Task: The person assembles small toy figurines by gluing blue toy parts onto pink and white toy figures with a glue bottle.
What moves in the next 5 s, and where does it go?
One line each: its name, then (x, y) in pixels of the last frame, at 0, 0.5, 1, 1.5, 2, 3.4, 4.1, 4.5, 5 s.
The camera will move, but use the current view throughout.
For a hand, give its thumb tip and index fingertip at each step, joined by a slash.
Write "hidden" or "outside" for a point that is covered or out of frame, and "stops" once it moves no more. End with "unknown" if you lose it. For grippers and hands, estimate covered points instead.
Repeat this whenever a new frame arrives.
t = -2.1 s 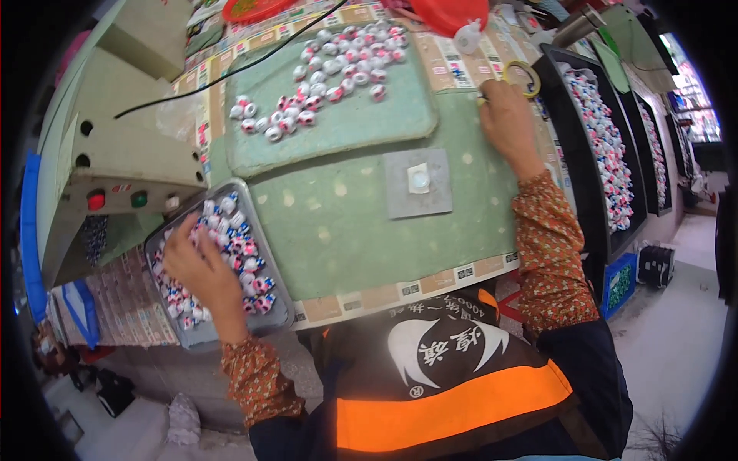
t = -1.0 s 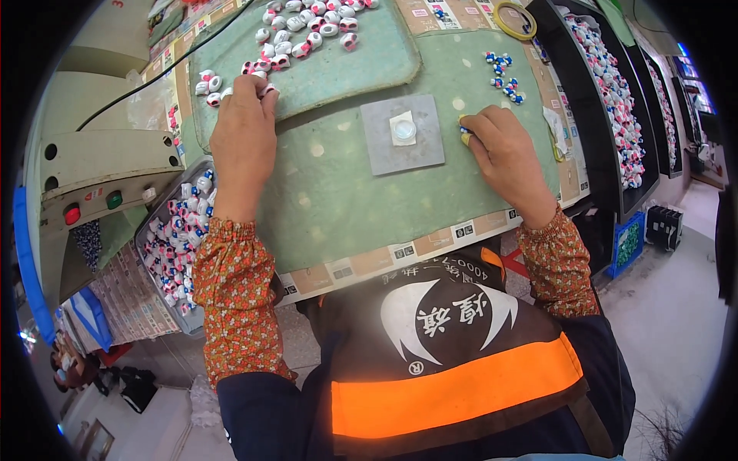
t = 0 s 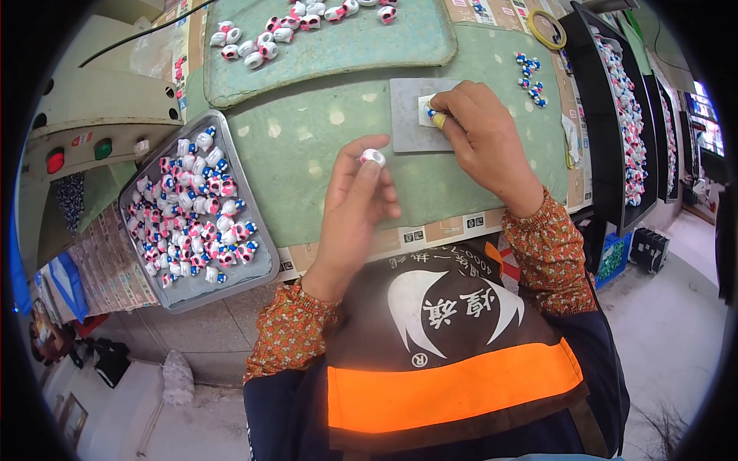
pink and white toy head: (372, 158) (379, 161) (384, 163) (383, 176) (384, 172) hidden hidden hidden hidden
blue toy body: (431, 113) (435, 112) (403, 166) (392, 179) (393, 177) hidden hidden hidden hidden
pink and white toy head: (386, 15) (386, 15) (386, 15) (386, 15) (386, 15) (386, 15) (388, 19) (389, 21) (342, 139)
blue toy body: (477, 8) (477, 8) (477, 8) (477, 8) (477, 8) (489, 35) hidden hidden hidden
left hand: (370, 159)/(386, 142) (358, 152)/(390, 145) (359, 155)/(389, 149) (367, 169)/(388, 168) (370, 168)/(388, 164) (285, 73)/(288, 67) (385, 32)/(370, 22) (394, 32)/(378, 20) (323, 130)/(354, 129)
right hand: (450, 118)/(441, 108) (453, 116)/(446, 105) (419, 173)/(414, 158) (406, 188)/(407, 178) (403, 184)/(405, 175) (494, 38)/(487, 31) (486, 145)/(488, 136) (482, 140)/(481, 130) (488, 142)/(486, 133)

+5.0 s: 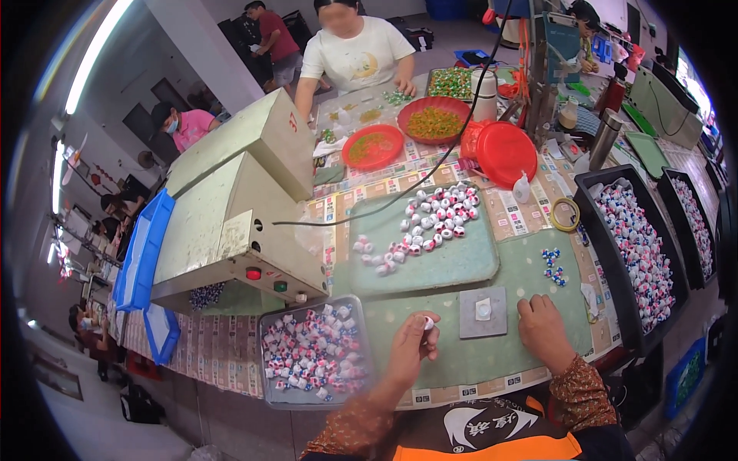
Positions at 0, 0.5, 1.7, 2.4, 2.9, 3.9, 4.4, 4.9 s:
pink and white toy head: (428, 324) (437, 336) (446, 340) (445, 345) (445, 346) (447, 342) (454, 350) (453, 346)
blue toy body: hidden (497, 301) (456, 334) (448, 344) (448, 346) (453, 343) stops
left hand: (418, 318)/(436, 318) (429, 335)/(440, 327) (435, 337)/(452, 334) (439, 343)/(453, 340) (441, 347)/(453, 342) (444, 346)/(450, 334) (450, 349)/(459, 341) (448, 343)/(458, 337)
right hand: (527, 320)/(525, 314) (511, 304)/(509, 296) (473, 339)/(472, 331) (462, 354)/(463, 347) (460, 355)/(462, 350) (466, 354)/(466, 341) (470, 355)/(471, 351) (467, 350)/(470, 345)

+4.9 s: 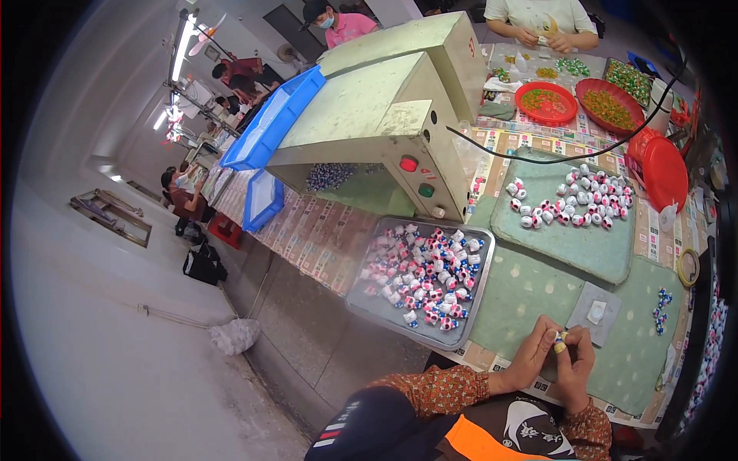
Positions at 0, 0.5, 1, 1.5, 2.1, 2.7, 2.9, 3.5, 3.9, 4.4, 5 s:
small white glue bottle: (668, 218) (668, 218) (668, 218) (668, 218) (668, 214) (657, 253) (649, 277) (616, 339) (612, 332) (608, 328) (615, 322)
pink and white toy head: (557, 337) (491, 295) hidden hidden hidden hidden hidden hidden hidden hidden hidden
blue toy body: (562, 338) (500, 298) hidden hidden hidden hidden hidden hidden hidden hidden hidden
left hand: (551, 332)/(559, 331) (492, 288)/(495, 287) (453, 280)/(465, 260) (406, 268)/(413, 248) (506, 342)/(528, 335) (518, 338)/(536, 333) stops
right hand: (559, 348)/(566, 345) (574, 343)/(574, 339) (562, 347)/(564, 342) (648, 286)/(653, 279) (662, 216)/(673, 206) (665, 248)/(660, 241) (660, 273)/(653, 260) (614, 352)/(623, 333) (612, 345)/(622, 335) (611, 343)/(620, 334) (618, 337)/(625, 320)

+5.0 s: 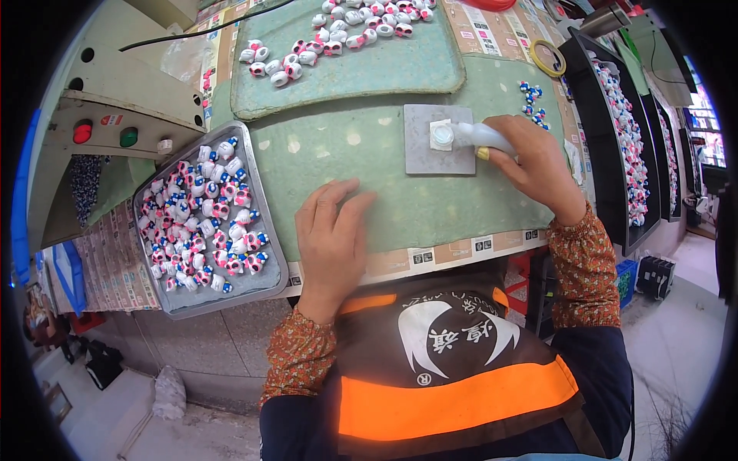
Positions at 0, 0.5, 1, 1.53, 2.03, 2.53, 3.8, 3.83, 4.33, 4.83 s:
small white glue bottle: (482, 137) (509, 49) (505, 11) stops
left hand: (353, 215)/(368, 196) (352, 217)/(366, 200) (354, 214)/(365, 198) (354, 215)/(366, 198) (359, 214)/(370, 195) (356, 219)/(366, 198) (289, 109)/(294, 92) (290, 100)/(292, 83) (290, 80)/(288, 68) (287, 81)/(279, 68)
right hand: (491, 153)/(491, 130) (490, 67)/(493, 57) (490, 19)/(500, 11) (499, 27)/(511, 23) (552, 112)/(552, 92) (526, 132)/(519, 110) (522, 142)/(519, 130) (522, 142)/(520, 129) (494, 180)/(495, 161) (503, 173)/(504, 166)

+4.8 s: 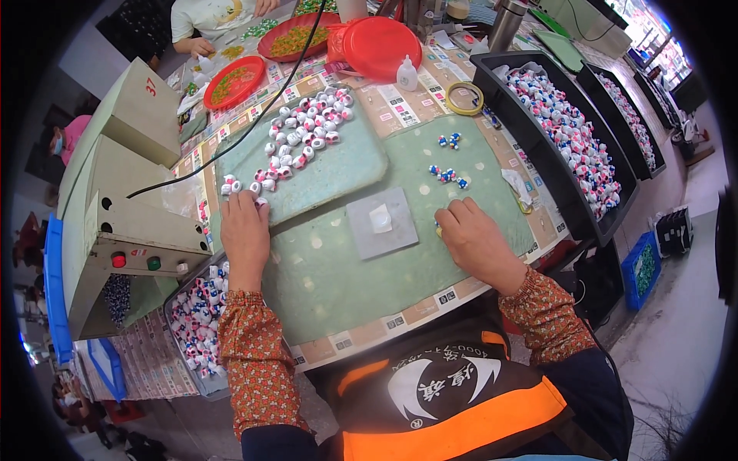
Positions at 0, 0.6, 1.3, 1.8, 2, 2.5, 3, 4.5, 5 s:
pink and white toy head: (261, 203) (295, 239) (344, 283) (352, 288) (352, 287) (351, 278) (349, 280) (350, 300) (265, 304)
blue toy body: hidden hidden (433, 217) (403, 216) (393, 217) (384, 217) (389, 221) (360, 302) (273, 306)
left hand: (262, 208)/(253, 198) (294, 242)/(298, 226) (342, 288)/(346, 265) (338, 287)/(361, 271) (335, 285)/(358, 267) (341, 282)/(358, 265) (334, 280)/(355, 263) (334, 303)/(356, 291) (248, 302)/(271, 291)
right hand: (451, 231)/(448, 226) (454, 231)/(448, 222) (444, 221)/(441, 213) (411, 218)/(410, 210) (403, 214)/(400, 205) (396, 214)/(389, 207) (402, 219)/(394, 211) (367, 306)/(367, 299) (427, 215)/(428, 210)

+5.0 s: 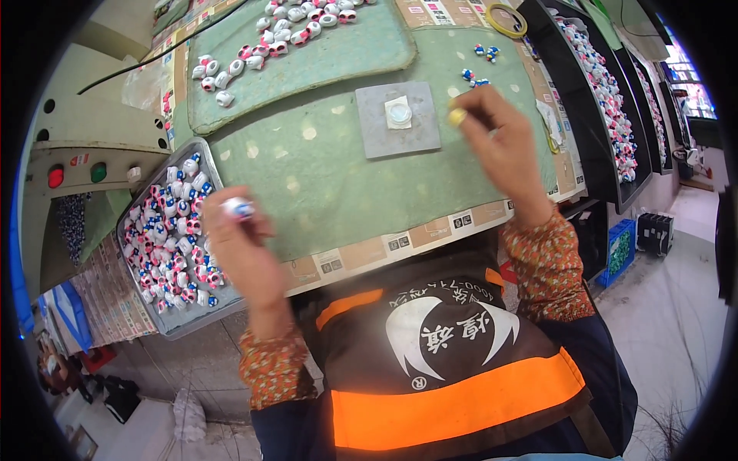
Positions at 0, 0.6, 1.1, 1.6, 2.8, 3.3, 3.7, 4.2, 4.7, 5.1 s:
pink and white toy head: hidden hidden hidden (282, 49) (328, 179) (350, 175) (354, 180) (358, 197) (358, 199) (300, 191)
blue toy body: hidden (496, 98) (497, 102) (496, 105) (401, 112) (403, 115) (371, 177) (366, 200) (368, 202) (312, 192)
left hand: (211, 206)/(243, 191) (150, 218)/(150, 211) (261, 57)/(254, 57) (287, 59)/(267, 54) (315, 178)/(327, 155) (332, 176)/(365, 158) (328, 176)/(364, 164) (339, 194)/(367, 188) (343, 203)/(362, 189) (274, 189)/(303, 177)
right hand: (457, 118)/(459, 113) (506, 105)/(498, 91) (501, 109)/(502, 96) (502, 114)/(502, 101) (418, 111)/(414, 102) (419, 114)/(415, 102) (387, 180)/(384, 165) (381, 207)/(381, 195) (378, 209)/(380, 200) (404, 165)/(407, 153)

